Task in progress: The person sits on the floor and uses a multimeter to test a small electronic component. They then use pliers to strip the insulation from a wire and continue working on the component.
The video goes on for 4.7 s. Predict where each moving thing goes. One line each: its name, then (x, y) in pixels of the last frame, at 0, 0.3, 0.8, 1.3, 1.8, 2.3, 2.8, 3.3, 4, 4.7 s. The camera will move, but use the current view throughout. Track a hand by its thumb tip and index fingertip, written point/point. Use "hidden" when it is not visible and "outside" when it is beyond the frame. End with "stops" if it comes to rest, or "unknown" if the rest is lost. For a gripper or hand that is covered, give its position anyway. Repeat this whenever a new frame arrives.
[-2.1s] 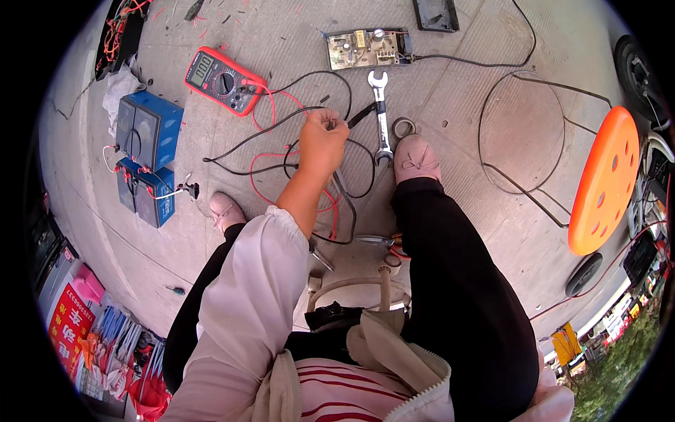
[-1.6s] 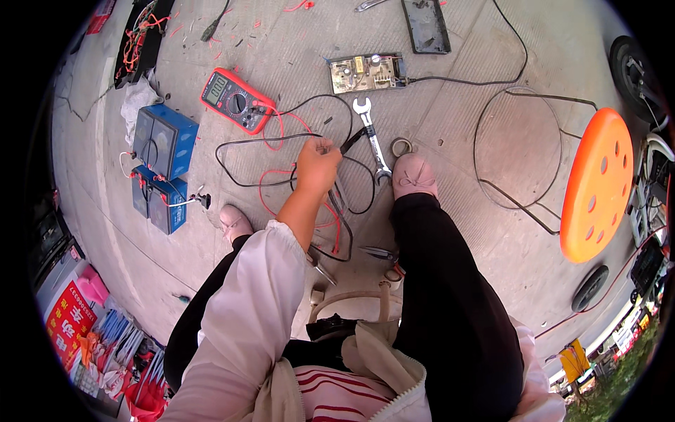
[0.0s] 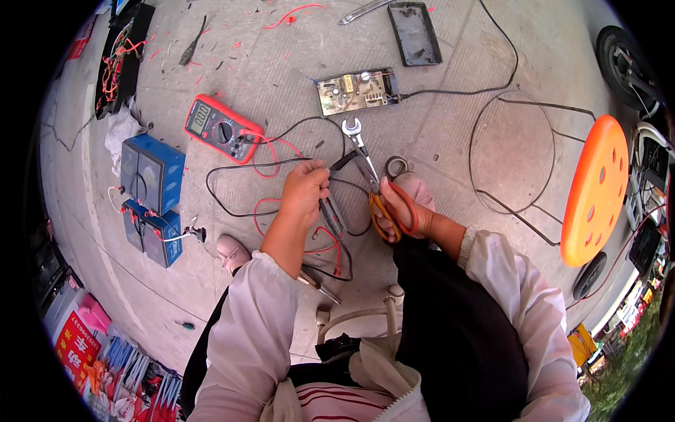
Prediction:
black cable with plug: (311, 165) (311, 164) (292, 203) outside outside outside outside outside (282, 399) (293, 389)
orange-handled scissors: (379, 196) (380, 195) (453, 202) hidden hidden hidden hidden hidden hidden hidden
strip of black electrical tape: (343, 161) (341, 162) (310, 195) outside outside outside outside outside (294, 397) (295, 388)
left hand: (328, 171)/(324, 162) (327, 171)/(322, 163) (298, 201)/(294, 186) outside outside outside outside/(283, 419) outside/(283, 416) (277, 397)/(280, 393) (289, 392)/(286, 389)
right hand: (384, 176)/(382, 217) (383, 178)/(388, 214) (448, 224)/(460, 219) outside outside outside/(301, 420) outside outside/(299, 421) (297, 401)/(299, 399) (301, 388)/(304, 386)

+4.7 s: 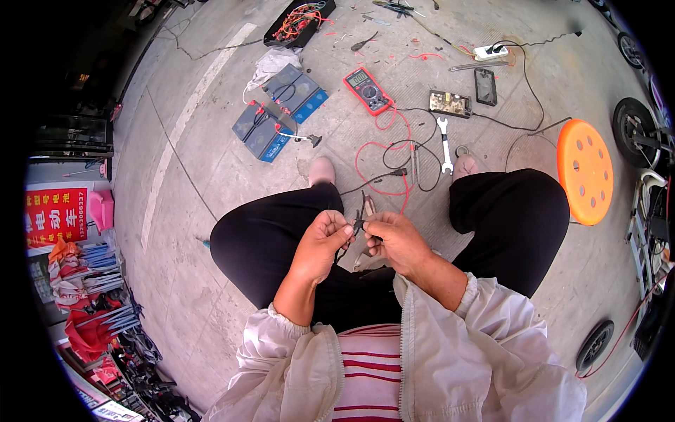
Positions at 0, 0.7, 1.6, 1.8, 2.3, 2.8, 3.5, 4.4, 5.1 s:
left hand: (350, 227)/(348, 225) (354, 228)/(351, 222) (359, 233)/(361, 227) (358, 233)/(361, 229) (356, 231)/(358, 227) (355, 232)/(356, 227) (358, 234)/(355, 233) (347, 220)/(349, 228) (351, 229)/(352, 222)

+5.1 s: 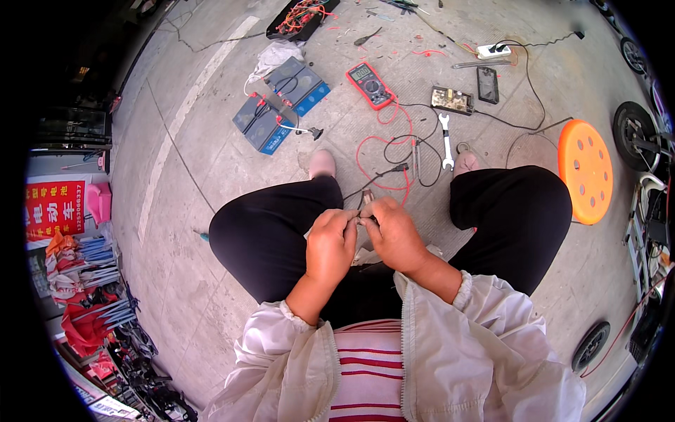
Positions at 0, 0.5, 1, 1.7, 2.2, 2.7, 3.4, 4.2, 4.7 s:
black cable with plug: (356, 218) (353, 225) (355, 224) (350, 225) (351, 227) (349, 227) (354, 228) (351, 228) (353, 233)
left hand: (353, 221)/(354, 214) (347, 225)/(354, 224) (352, 222)/(353, 224) (340, 217)/(350, 219) (346, 222)/(356, 224) (345, 220)/(353, 224) (346, 221)/(355, 223) (341, 215)/(335, 228) (349, 221)/(347, 230)
right hand: (366, 221)/(369, 215) (362, 226)/(364, 218) (366, 223)/(364, 216) (369, 220)/(364, 206) (364, 230)/(366, 222) (372, 216)/(375, 215) (361, 228)/(360, 231) (362, 227)/(362, 219) (363, 235)/(367, 232)

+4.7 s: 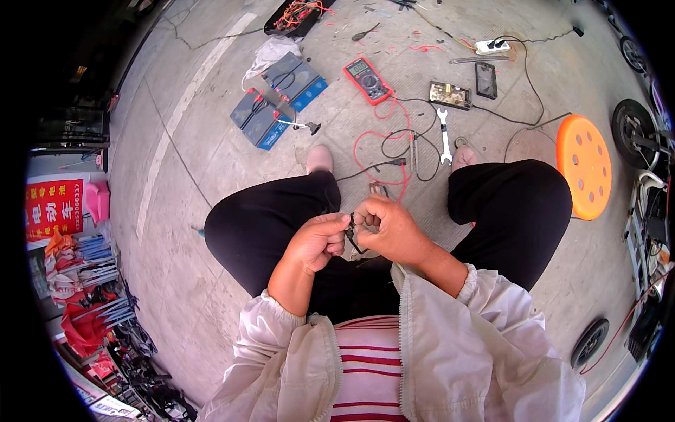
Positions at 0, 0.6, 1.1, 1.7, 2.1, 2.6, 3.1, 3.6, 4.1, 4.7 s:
black cable with plug: (350, 227) (347, 218) (346, 217) (344, 218) (358, 216) (360, 221) (352, 220) (357, 218) (361, 221) (354, 234)
strip of black electrical tape: (351, 222) (358, 218) (354, 214) (359, 221) (365, 213) (362, 210) (355, 221) (362, 215) (363, 218) (352, 236)
left hand: (345, 215)/(343, 223) (341, 208)/(349, 212) (335, 204)/(344, 208) (341, 209)/(347, 216) (358, 222)/(358, 217) (363, 226)/(363, 229) (350, 214)/(356, 224) (349, 212)/(342, 213) (356, 222)/(355, 217) (348, 227)/(355, 228)
right hand: (360, 228)/(364, 225) (376, 217)/(370, 209) (362, 223)/(364, 216) (375, 231)/(375, 232) (376, 216)/(372, 214) (368, 204)/(367, 209) (362, 225)/(364, 220) (368, 220)/(370, 216) (370, 224)/(373, 217) (364, 234)/(361, 223)

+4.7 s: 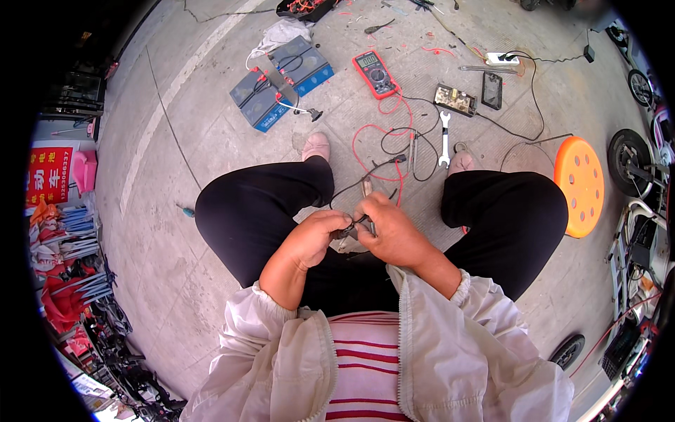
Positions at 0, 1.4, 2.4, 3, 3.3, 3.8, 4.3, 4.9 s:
black cable with plug: (352, 226) (348, 214) (365, 215) (353, 211) (353, 213) (359, 205) (357, 210) (352, 219)
strip of black electrical tape: (350, 228) (356, 212) (368, 214) (348, 198) (350, 202) (360, 201) (356, 209) (352, 219)
left hand: (347, 218)/(353, 221) (346, 205)/(354, 212) (364, 219)/(366, 218) (350, 207)/(346, 214) (352, 204)/(350, 215) (351, 208)/(351, 198) (353, 213)/(353, 210) (345, 210)/(354, 213)
right hand: (363, 227)/(362, 216) (367, 217)/(366, 213) (373, 199)/(367, 207) (359, 217)/(364, 217) (362, 216)/(366, 215) (368, 206)/(370, 207) (368, 214)/(372, 208) (363, 222)/(364, 207)

